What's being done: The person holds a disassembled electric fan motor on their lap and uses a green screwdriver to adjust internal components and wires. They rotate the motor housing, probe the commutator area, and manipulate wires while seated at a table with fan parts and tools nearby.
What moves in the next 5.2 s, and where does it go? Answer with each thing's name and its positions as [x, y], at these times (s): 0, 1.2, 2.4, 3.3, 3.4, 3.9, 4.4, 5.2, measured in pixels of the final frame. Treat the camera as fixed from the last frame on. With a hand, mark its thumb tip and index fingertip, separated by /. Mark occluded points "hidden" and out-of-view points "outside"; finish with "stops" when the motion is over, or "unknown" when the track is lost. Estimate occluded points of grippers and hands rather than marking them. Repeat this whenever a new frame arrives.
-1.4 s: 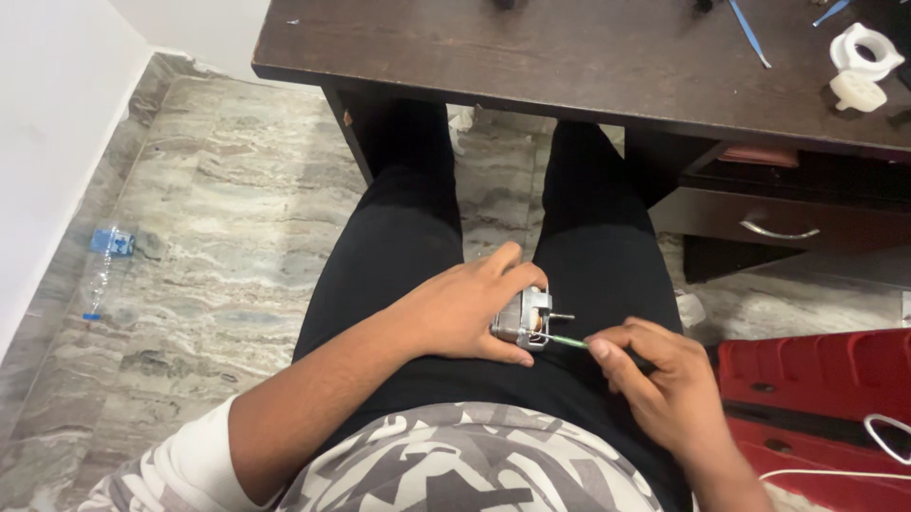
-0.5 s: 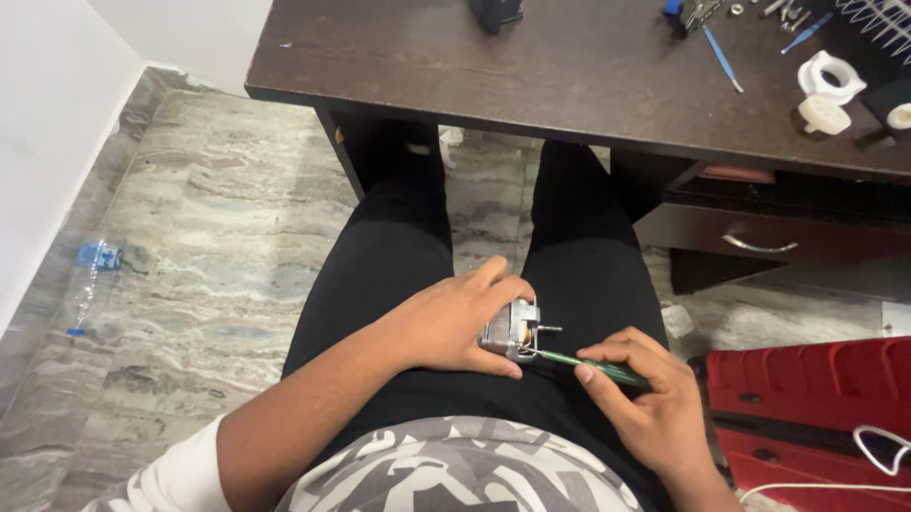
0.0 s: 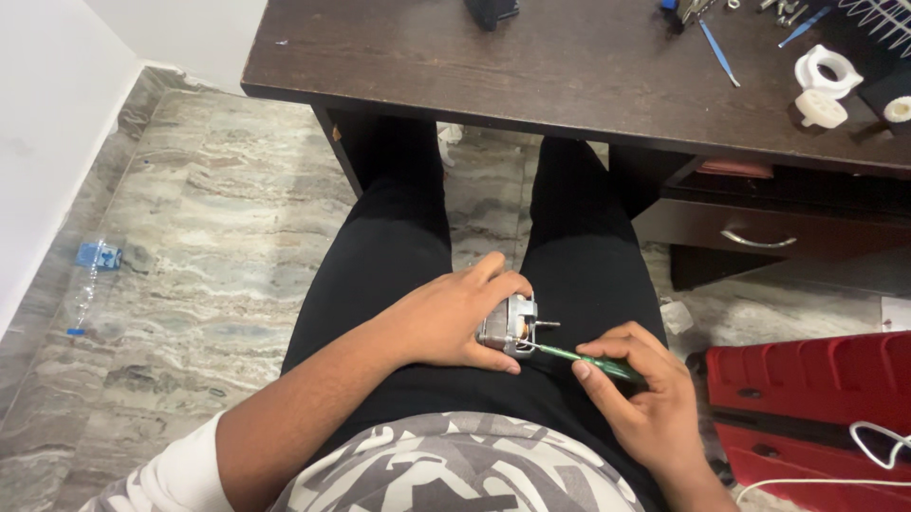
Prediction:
green screwdriver: [591, 363] [589, 363] [588, 350] [578, 352] [580, 355] [563, 369] [575, 362] [584, 357]
left hand: [510, 377]/[524, 298] [510, 379]/[524, 299] [511, 382]/[524, 303] [502, 377]/[530, 297] [501, 381]/[531, 287] [492, 376]/[506, 286] stops
right hand: [579, 367]/[584, 354] [574, 367]/[580, 349] [585, 358]/[587, 350] [572, 348]/[576, 347] [570, 357]/[569, 338] [571, 356]/[583, 370] [576, 356]/[573, 363] [576, 360]/[587, 357]

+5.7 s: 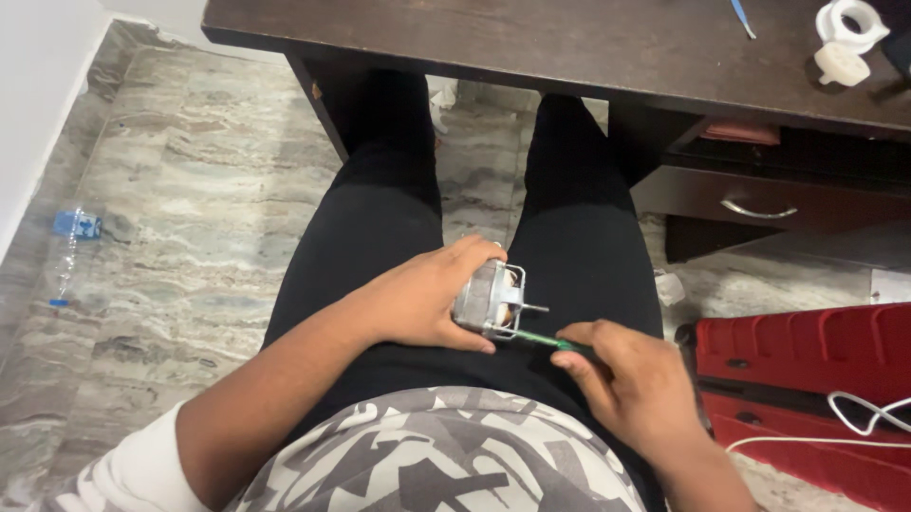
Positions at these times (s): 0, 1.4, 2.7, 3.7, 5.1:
green screwdriver: [561, 344] [535, 351] [530, 342] [559, 357] [545, 355]
right hand: [553, 360]/[565, 341] [550, 352]/[556, 356] [548, 348]/[546, 342] [549, 360]/[557, 345] [544, 370]/[547, 351]

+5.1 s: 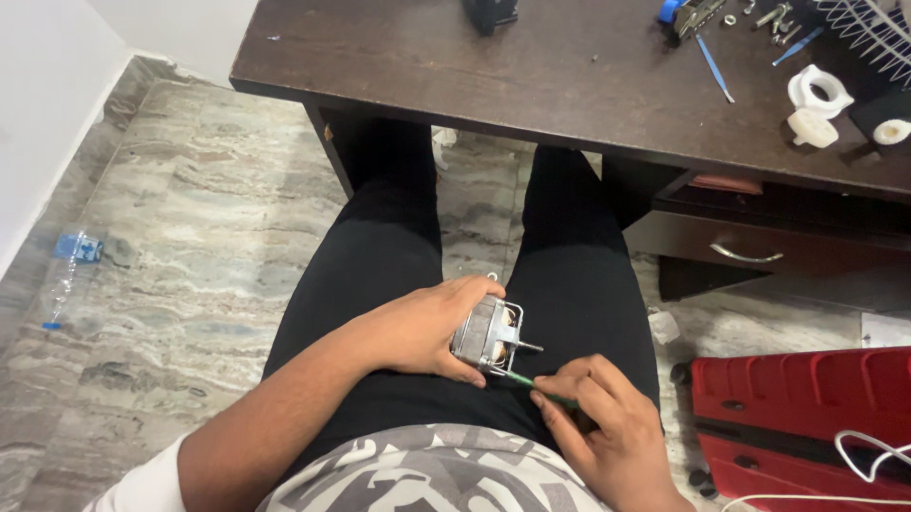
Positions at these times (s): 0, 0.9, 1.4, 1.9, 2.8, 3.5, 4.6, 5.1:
green screwdriver: [541, 388] [525, 378] [525, 378] [522, 376] [519, 379] [526, 372] [554, 383] [526, 383]
right hand: [540, 403]/[543, 384] [540, 383]/[535, 375] [533, 396]/[535, 376] [532, 398]/[531, 374] [531, 389]/[527, 374] [540, 381]/[543, 370] [547, 395]/[554, 374] [537, 396]/[534, 379]

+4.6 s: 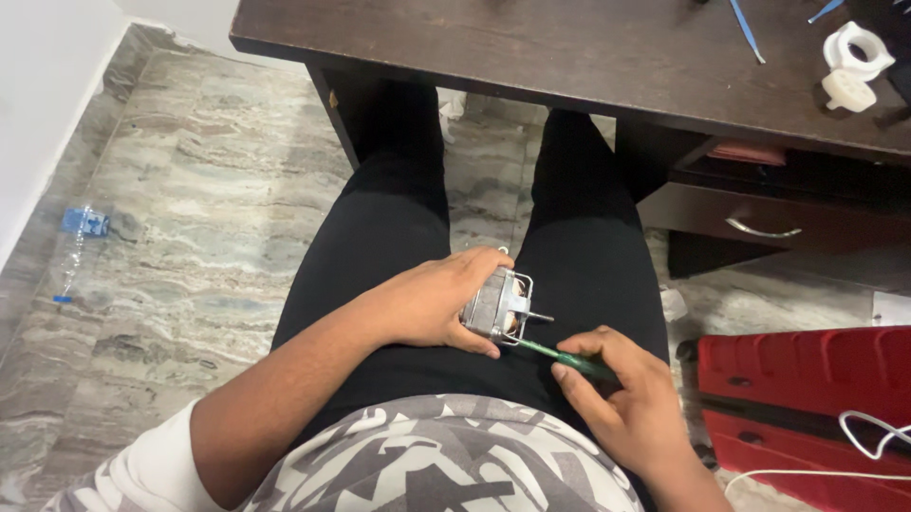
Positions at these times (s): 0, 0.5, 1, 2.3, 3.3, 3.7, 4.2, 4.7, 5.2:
gray metal fan motor with wires and white bracket: [498, 306] [497, 306] [494, 314] [501, 323] [498, 327] [497, 327] [499, 331] [499, 327] [500, 321]
green screwdriver: [567, 360] [539, 359] [523, 359] [588, 330] [585, 348] [587, 349] [551, 326] [548, 324] [552, 308]
left hand: [494, 360]/[505, 267] [493, 360]/[507, 266] [487, 361]/[508, 270] [497, 377]/[521, 281] [487, 384]/[516, 289] [487, 385]/[516, 290] [492, 385]/[522, 289] [494, 382]/[519, 285] [500, 375]/[519, 275]
right hand: [560, 371]/[568, 351] [550, 372]/[546, 356] [531, 382]/[533, 357] [611, 342]/[589, 330] [572, 346]/[582, 330] [573, 342]/[577, 329] [565, 355]/[563, 322] [562, 338]/[556, 324] [573, 316]/[539, 320]

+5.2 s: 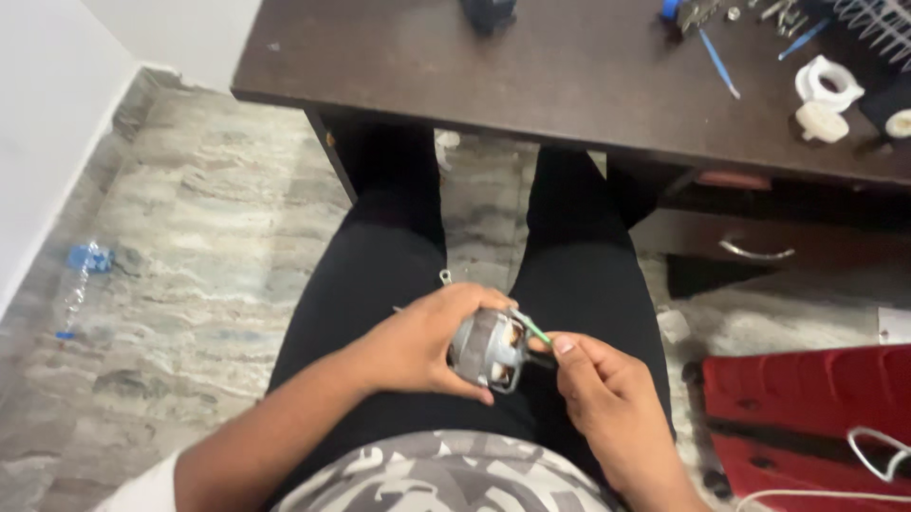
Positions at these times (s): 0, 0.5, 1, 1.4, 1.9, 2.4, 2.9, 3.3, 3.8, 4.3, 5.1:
gray metal fan motor with wires and white bracket: [488, 350] [473, 336] [436, 295] [427, 305] [447, 304] [456, 306] [455, 320] [452, 331] [445, 315] [451, 311] [455, 338]
green screwdriver: [541, 336] [594, 333] [554, 298] [550, 295] [550, 302] [540, 308] [565, 313] [549, 318] [551, 323] [598, 316] [477, 254]
left hand: [489, 404]/[507, 304] [432, 325]/[470, 283] [391, 243]/[461, 239] [379, 226]/[478, 246] [409, 240]/[476, 263] [426, 250]/[479, 267] [431, 255]/[489, 276] [427, 265]/[493, 291] [409, 255]/[471, 267] [416, 249]/[474, 263] [429, 279]/[504, 279]
right hand: [561, 344]/[529, 347] [596, 386]/[559, 332] [575, 331]/[529, 306] [561, 318]/[527, 283] [520, 361]/[514, 328] [496, 359]/[515, 344] [513, 360]/[522, 345] [499, 372]/[510, 342] [522, 379]/[524, 347] [568, 371]/[565, 336] [470, 282]/[461, 282]

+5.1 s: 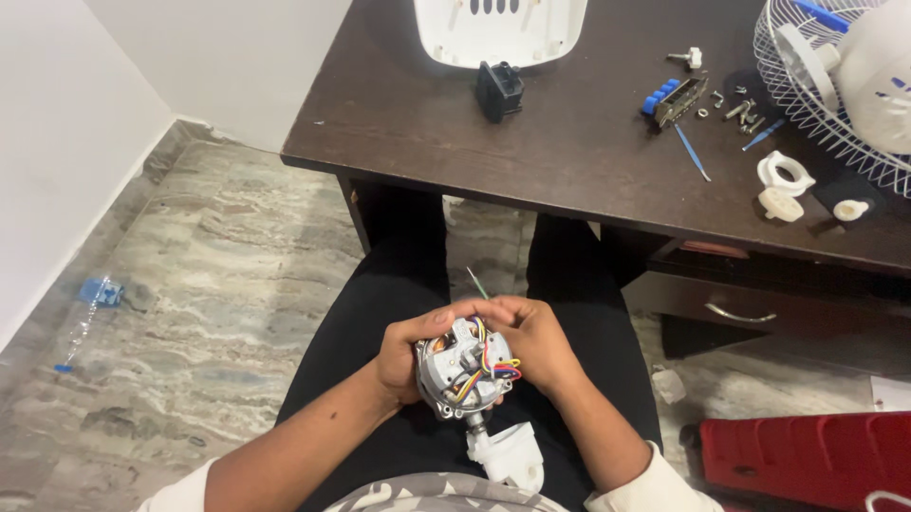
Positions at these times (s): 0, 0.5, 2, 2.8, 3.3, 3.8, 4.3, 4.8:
gray metal fan motor with wires and white bracket: [464, 368] [470, 376] [441, 333] [444, 334] [449, 339] [450, 354] [455, 357] [459, 358]
green screwdriver: [484, 293] [517, 315] [602, 166] stops
short blue pry tool: [763, 135] [763, 135] hidden [756, 157] [752, 154] [748, 150] [742, 145] [742, 145]
left hand: [447, 313]/[511, 317] [446, 326]/[503, 340] [403, 292]/[427, 284] [410, 295]/[444, 313] [421, 294]/[466, 312] [424, 291]/[476, 314] [443, 297]/[487, 321] [451, 304]/[491, 326]
right hand: [479, 319]/[470, 318] [493, 323]/[489, 298] [754, 149]/[758, 136] [796, 159]/[755, 136] [751, 153]/[757, 145] [742, 156]/[764, 143] [625, 292]/[612, 266] [457, 410]/[451, 396]

